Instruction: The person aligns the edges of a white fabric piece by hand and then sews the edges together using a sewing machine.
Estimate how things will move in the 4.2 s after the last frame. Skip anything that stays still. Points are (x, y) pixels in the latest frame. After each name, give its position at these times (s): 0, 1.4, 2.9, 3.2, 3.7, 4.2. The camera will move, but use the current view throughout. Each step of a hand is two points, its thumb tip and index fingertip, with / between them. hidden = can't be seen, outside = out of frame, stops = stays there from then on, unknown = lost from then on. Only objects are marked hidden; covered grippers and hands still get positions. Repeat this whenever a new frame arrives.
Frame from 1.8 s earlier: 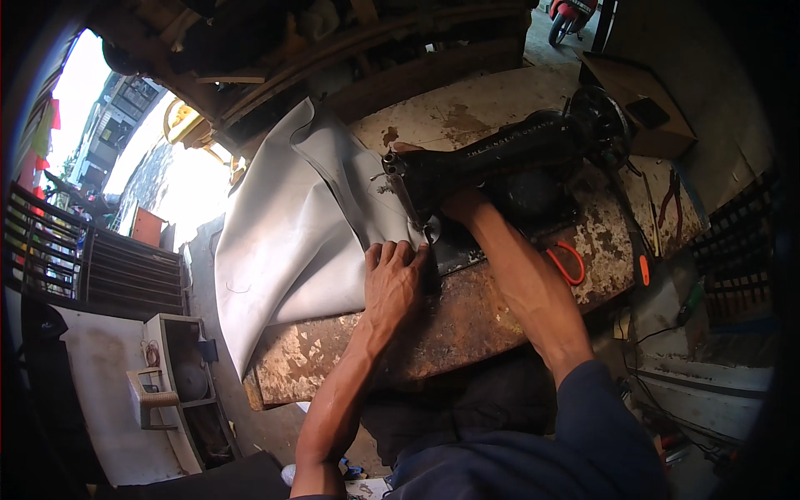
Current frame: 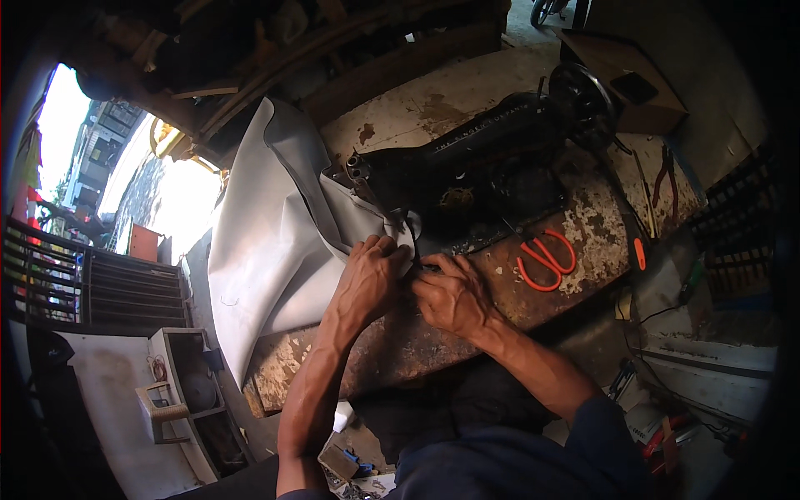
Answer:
left hand: (399, 277)/(406, 250) (377, 291)/(383, 281) (399, 299)/(410, 288) (400, 297)/(410, 287) (403, 288)/(412, 267) (403, 274)/(410, 250)
right hand: (423, 293)/(423, 291) (413, 288)/(406, 282) (425, 314)/(422, 312) (426, 310)/(424, 308) (424, 292)/(422, 293) (420, 275)/(417, 271)

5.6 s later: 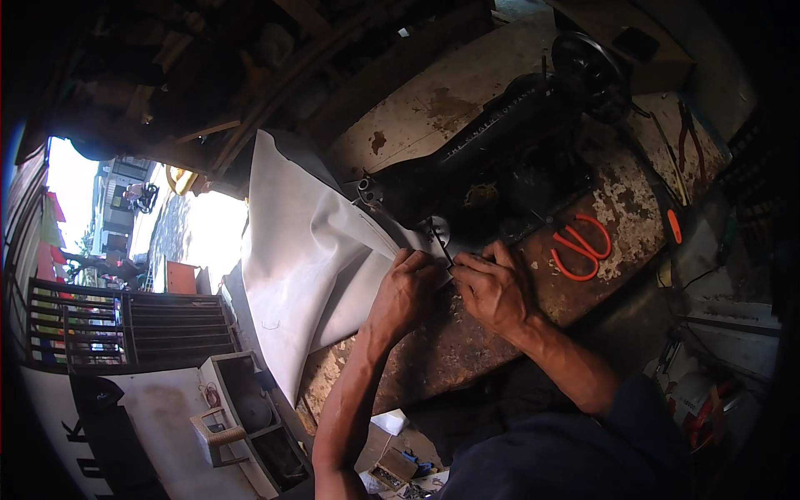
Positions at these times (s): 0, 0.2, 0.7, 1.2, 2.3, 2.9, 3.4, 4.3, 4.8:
orange-handled scissors: (569, 237) (569, 237) (569, 237) (569, 237) (569, 237) (561, 233) (519, 280) (464, 291) (465, 291)
left hand: (434, 287)/(443, 277) (433, 283)/(441, 272) (428, 269)/(439, 254) (425, 259)/(433, 248) (420, 253)/(419, 241) (422, 266)/(422, 248) (425, 265)/(424, 252) stops
right hand: (462, 279)/(458, 272) (462, 275)/(456, 267) (462, 267)/(453, 255) (463, 263)/(455, 250) (462, 262)/(454, 251) (567, 229)/(564, 197) (525, 296)/(525, 263) (460, 277)/(455, 292) (459, 276)/(456, 291)

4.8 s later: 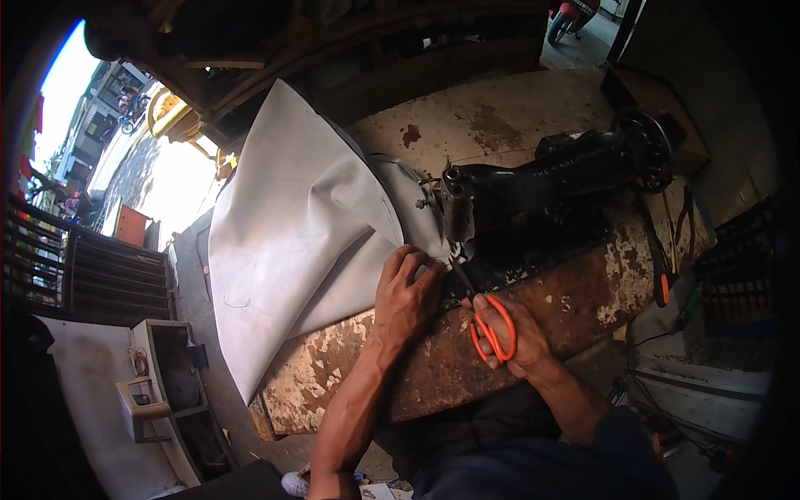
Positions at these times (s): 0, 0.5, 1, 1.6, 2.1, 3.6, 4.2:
orange-handled scissors: (481, 310) (478, 308) (475, 308) (512, 329) (515, 332) (520, 286) (527, 296)
left hand: (434, 280)/(442, 265) (436, 280)/(441, 264) (436, 280)/(441, 266) (440, 259)/(446, 246) (396, 244)/(395, 243) (440, 254)/(442, 240) (417, 239)/(407, 237)
right hand: (480, 294)/(463, 308) (475, 294)/(461, 304) (469, 297)/(458, 302) (495, 348)/(501, 316) (499, 346)/(501, 316) (511, 303)/(516, 281) (533, 297)/(535, 275)

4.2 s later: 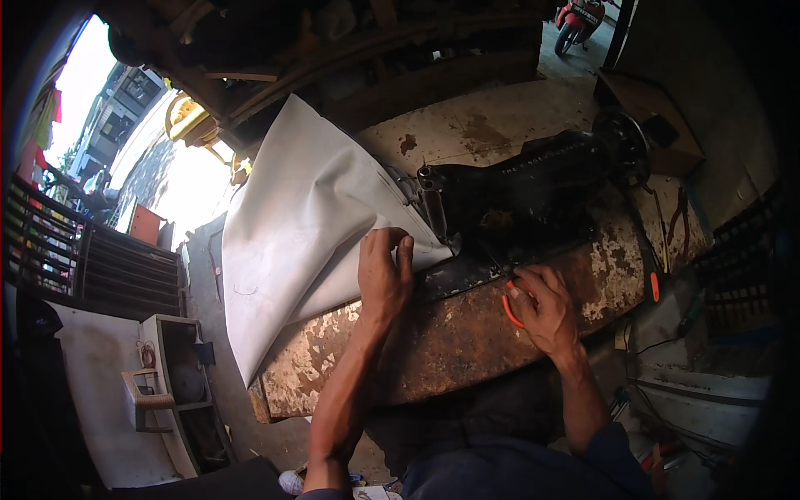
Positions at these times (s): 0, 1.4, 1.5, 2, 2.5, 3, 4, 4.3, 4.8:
orange-handled scissors: (511, 291) (480, 260) (493, 274) (531, 254) (538, 256) stops
left hand: (407, 237)/(398, 235) (413, 253)/(411, 254) (405, 253)/(405, 259) (437, 246)/(422, 245) (422, 269)/(414, 267) (413, 253)/(420, 235) (419, 273)/(435, 261) (424, 276)/(442, 259) (423, 282)/(441, 258)
right hand: (517, 293)/(519, 271) (469, 266)/(491, 282) (479, 286)/(496, 288) (513, 276)/(515, 251) (440, 273)/(436, 255) (445, 274)/(447, 263) (453, 275)/(450, 265) (466, 272)/(459, 262) (468, 276)/(457, 263)

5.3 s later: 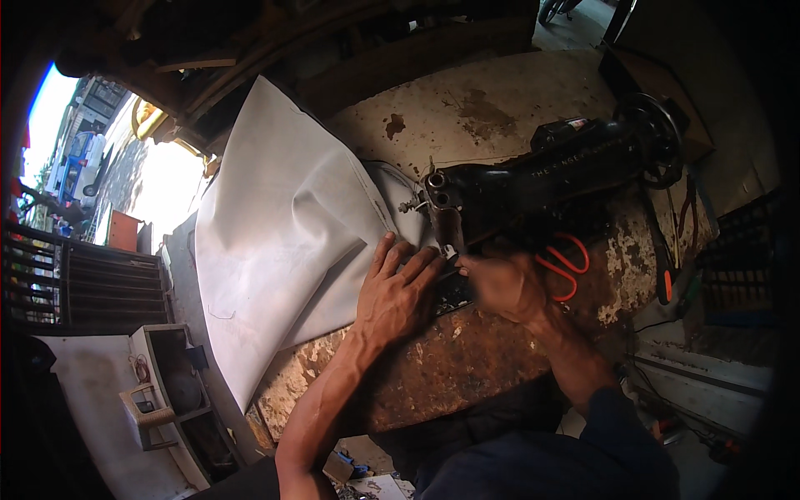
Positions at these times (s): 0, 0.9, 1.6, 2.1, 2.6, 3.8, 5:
white fabric piece: (294, 231) (296, 231) (299, 235) (289, 323) (310, 326) (295, 295) (307, 282)
left hand: (426, 286)/(441, 257) (434, 283)/(449, 254) (339, 178)/(363, 162) (408, 386)/(404, 371) (442, 371)/(433, 355) (418, 270)/(415, 263) (424, 272)/(418, 273)
right hand: (473, 269)/(460, 256) (645, 81)/(645, 91) (438, 182)/(437, 164) (473, 229)/(464, 226) (466, 285)/(457, 276) (450, 267)/(441, 241) (427, 164)/(416, 151)

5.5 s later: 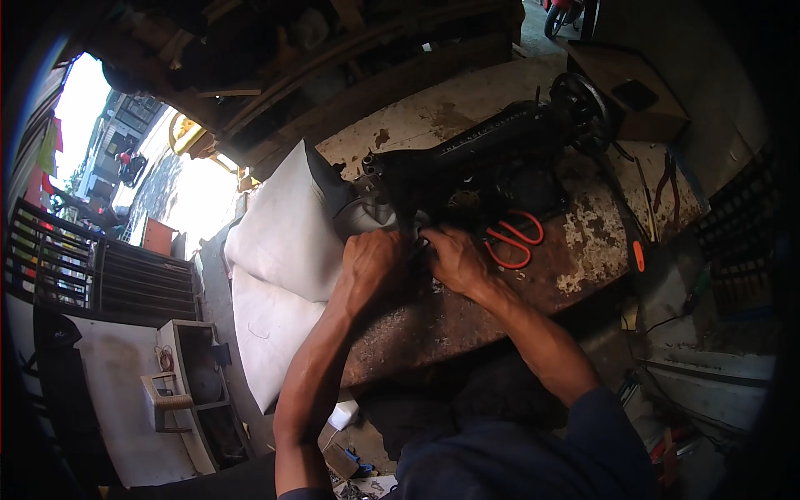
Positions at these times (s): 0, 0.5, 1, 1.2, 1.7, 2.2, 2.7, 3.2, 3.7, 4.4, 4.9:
orange-handled scissors: (504, 235) (504, 235) (504, 235) (504, 235) (504, 235) (504, 235) (504, 235) (504, 235) (504, 235) (528, 226) (510, 232)
left hand: (404, 249)/(397, 250) (404, 249)/(396, 252) (407, 243)/(406, 243) (409, 243)/(410, 245) (410, 254)/(409, 251) (406, 253)/(406, 240) (420, 280)/(417, 261) (427, 285)/(423, 258) (425, 284)/(419, 259) (414, 239)/(421, 222) (420, 241)/(421, 228)
right hand: (433, 252)/(422, 236) (436, 250)/(424, 237) (440, 250)/(425, 241) (441, 254)/(427, 248) (437, 262)/(428, 253) (432, 247)/(425, 238) (426, 241)/(416, 227) (422, 232)/(421, 225) (427, 239)/(425, 228) (478, 225)/(476, 218) (469, 261)/(466, 254)

